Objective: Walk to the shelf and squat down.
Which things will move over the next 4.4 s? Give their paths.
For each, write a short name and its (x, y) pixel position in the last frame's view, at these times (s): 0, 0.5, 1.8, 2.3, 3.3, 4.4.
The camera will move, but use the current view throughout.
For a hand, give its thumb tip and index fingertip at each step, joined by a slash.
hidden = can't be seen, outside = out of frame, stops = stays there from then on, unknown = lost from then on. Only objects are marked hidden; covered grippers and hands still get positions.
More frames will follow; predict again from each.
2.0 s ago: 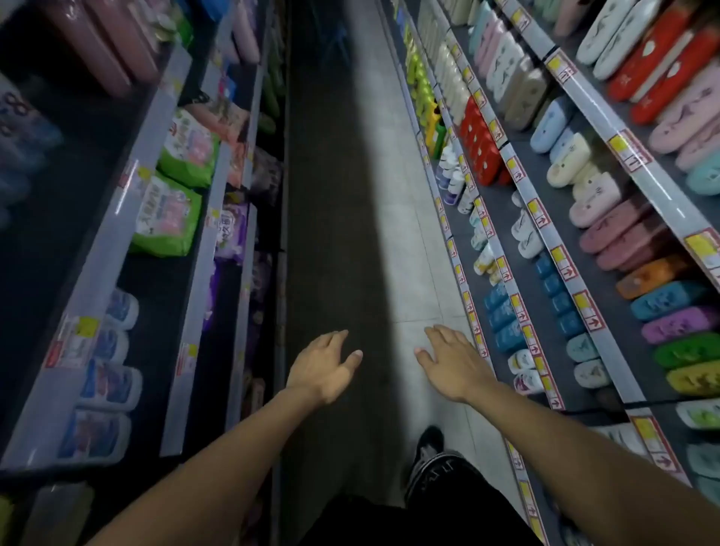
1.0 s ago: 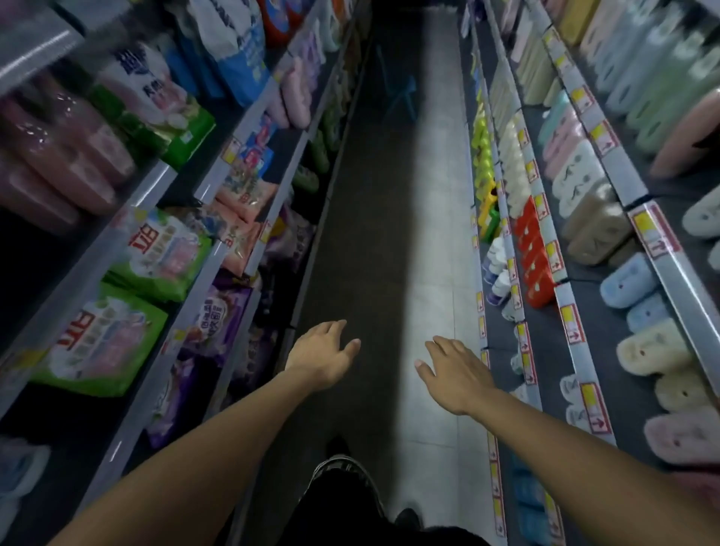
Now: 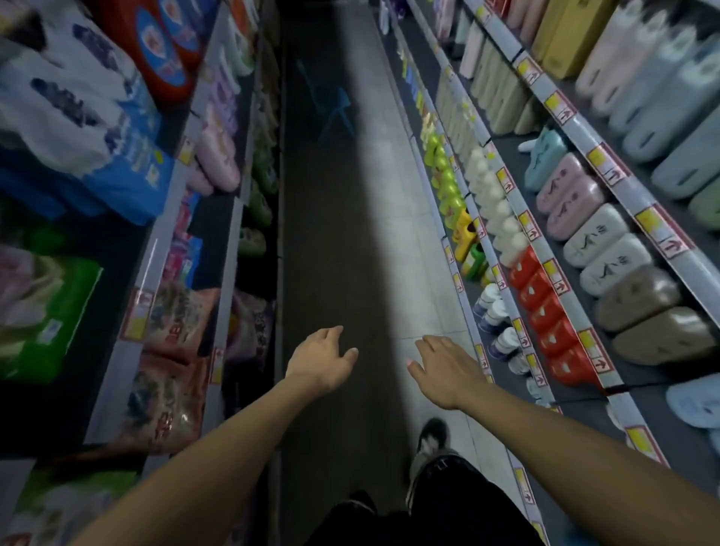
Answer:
left hand: (354, 345)/(338, 323) (386, 236)/(368, 226) (325, 106)/(315, 109) (344, 76)/(334, 79) (351, 31)/(341, 36) (346, 1)/(340, 6)
right hand: (409, 358)/(422, 344) (430, 237)/(436, 234) (370, 107)/(379, 113) (382, 74)/(389, 78) (377, 36)/(382, 44) (371, 2)/(377, 10)

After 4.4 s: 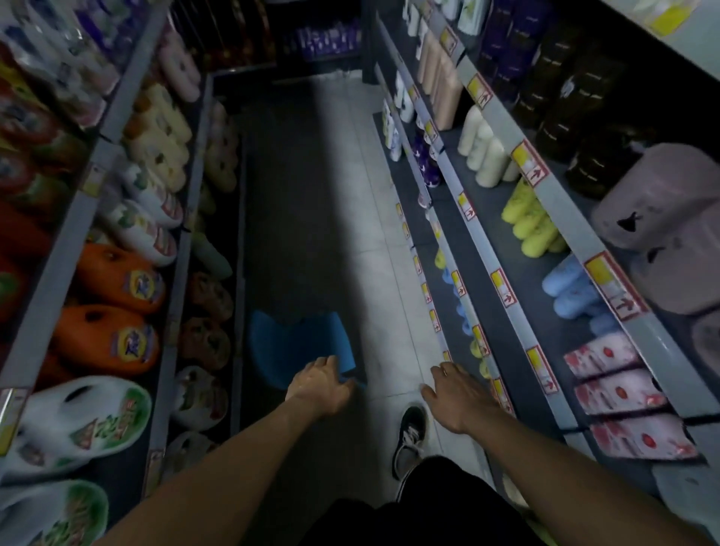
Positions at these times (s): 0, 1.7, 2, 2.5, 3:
left hand: (354, 376)/(336, 355) (428, 172)/(429, 168) (430, 195)/(434, 191) (403, 244)/(412, 241) (398, 282)/(404, 276)
right hand: (422, 381)/(435, 370) (452, 199)/(464, 212) (448, 234)/(461, 250) (416, 276)/(423, 291) (382, 300)/(389, 309)

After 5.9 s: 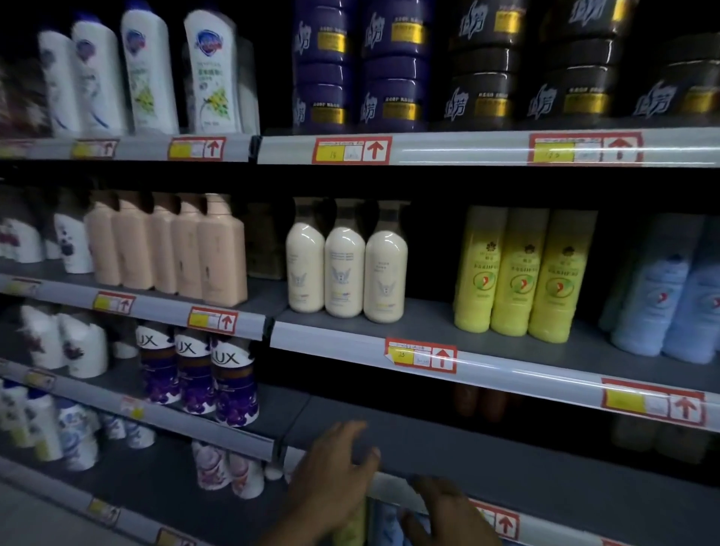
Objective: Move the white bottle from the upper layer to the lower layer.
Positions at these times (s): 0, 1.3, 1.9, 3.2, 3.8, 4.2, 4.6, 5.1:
white pump bottle: (305, 261) (301, 256) (305, 317) (342, 392) (333, 385) stops
white pump bottle: (386, 268) (382, 260) (375, 328) (381, 400) (367, 390) stops
left hand: (374, 441)/(367, 415) (318, 278)/(281, 253) (331, 361)/(288, 311) (359, 407)/(331, 381) (346, 411)/(321, 392) stops
right hand: (395, 524)/(387, 513) (363, 289)/(396, 258) (345, 379)/(389, 320) (370, 421)/(394, 404) (354, 417)/(381, 406) (353, 411)/(381, 412) (354, 408)/(380, 418) (353, 409)/(383, 412)

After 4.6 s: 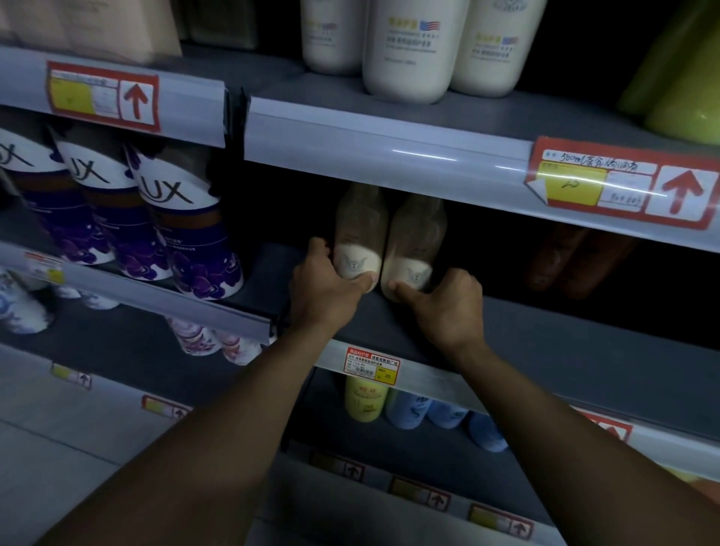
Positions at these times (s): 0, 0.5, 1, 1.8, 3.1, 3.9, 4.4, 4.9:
white pump bottle: (360, 236) (360, 238) (374, 249) stops
white pump bottle: (413, 248) (413, 249) (424, 262) stops
white pump bottle: (412, 45) (412, 45) (412, 45) (412, 45) outside (275, 122) (311, 315) (337, 292)
white pump bottle: (497, 45) (497, 45) (497, 45) (497, 45) outside outside (472, 368) (494, 309)
left hand: (377, 277)/(341, 257) (380, 278)/(345, 260) (350, 295)/(322, 245) (344, 107)/(331, 15) outside (387, 151)/outside (368, 405)/(290, 304) (379, 341)/(324, 280)
right hand: (390, 280)/(426, 293) (389, 282)/(431, 286) (423, 318)/(459, 285) (543, 135)/(587, 51) outside (607, 261)/outside (428, 466)/(498, 349) (469, 355)/(509, 306)

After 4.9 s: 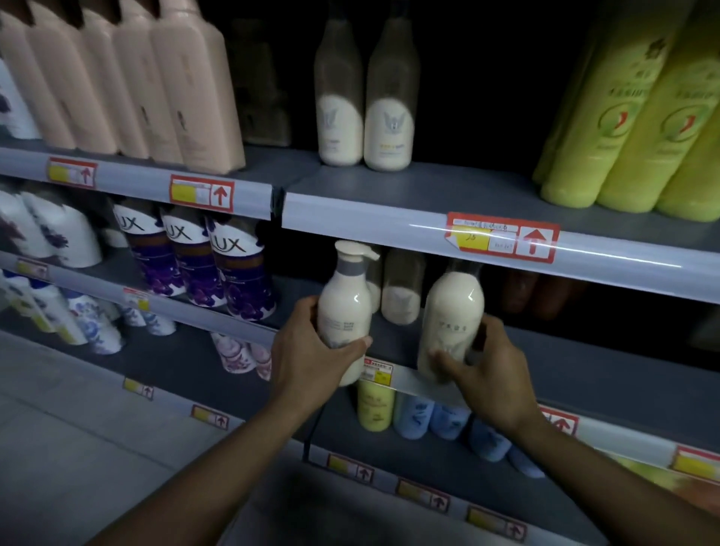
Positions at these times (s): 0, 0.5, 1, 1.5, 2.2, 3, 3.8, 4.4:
white pump bottle: (344, 313) (343, 285) stops
white pump bottle: (450, 321) (453, 298) (443, 291) stops
white pump bottle: (391, 99) (391, 99) (391, 99) (391, 99) (391, 99) (391, 99) (391, 99) (398, 116)
left hand: (368, 343)/(332, 302) (372, 301)/(325, 276) (363, 316)/(327, 276) (357, 319)/(321, 278) (356, 319)/(319, 277) (325, 345)/(319, 313) (339, 145)/(331, 118) (360, 126)/(326, 109)
right hand: (435, 355)/(466, 320) (439, 312)/(468, 334) (430, 304)/(452, 325) (430, 310)/(447, 320) (430, 310)/(451, 323) (446, 364)/(454, 332) (414, 156)/(431, 113) (370, 139)/(400, 139)

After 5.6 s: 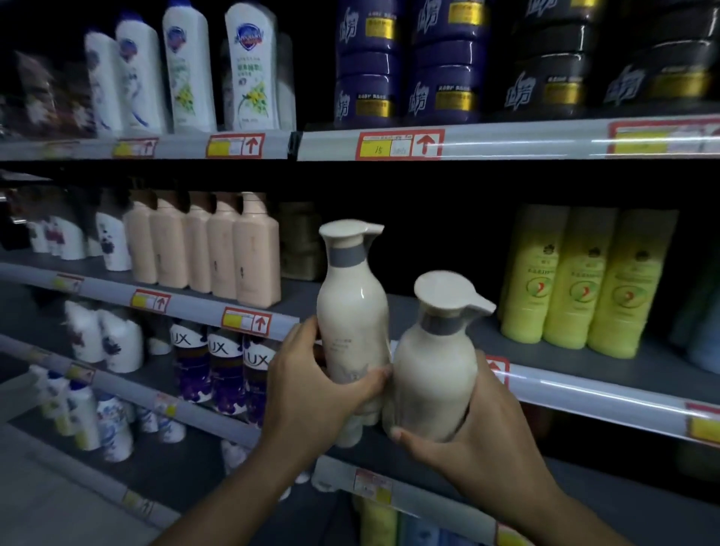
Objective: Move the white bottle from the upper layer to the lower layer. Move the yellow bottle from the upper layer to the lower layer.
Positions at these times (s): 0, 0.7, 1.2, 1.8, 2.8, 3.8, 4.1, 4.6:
white pump bottle: (353, 321) (389, 447) (386, 409) (386, 414) (376, 408) (386, 405) stops
white pump bottle: (434, 366) (453, 481) (438, 425) (428, 424) (416, 417) (451, 415) stops
left hand: (385, 374)/(349, 331) (417, 497)/(381, 443) (413, 429)/(375, 405) (393, 448)/(370, 416) (389, 440)/(362, 418) (402, 464)/(402, 449) (460, 445)/(461, 429) (535, 352)/(525, 318)
right hand: (394, 439)/(429, 355) (440, 537)/(456, 474) (419, 446)/(448, 420) (411, 464)/(439, 419) (410, 453)/(435, 417) (451, 467)/(447, 450) (527, 474)/(521, 462) (653, 367)/(672, 333)

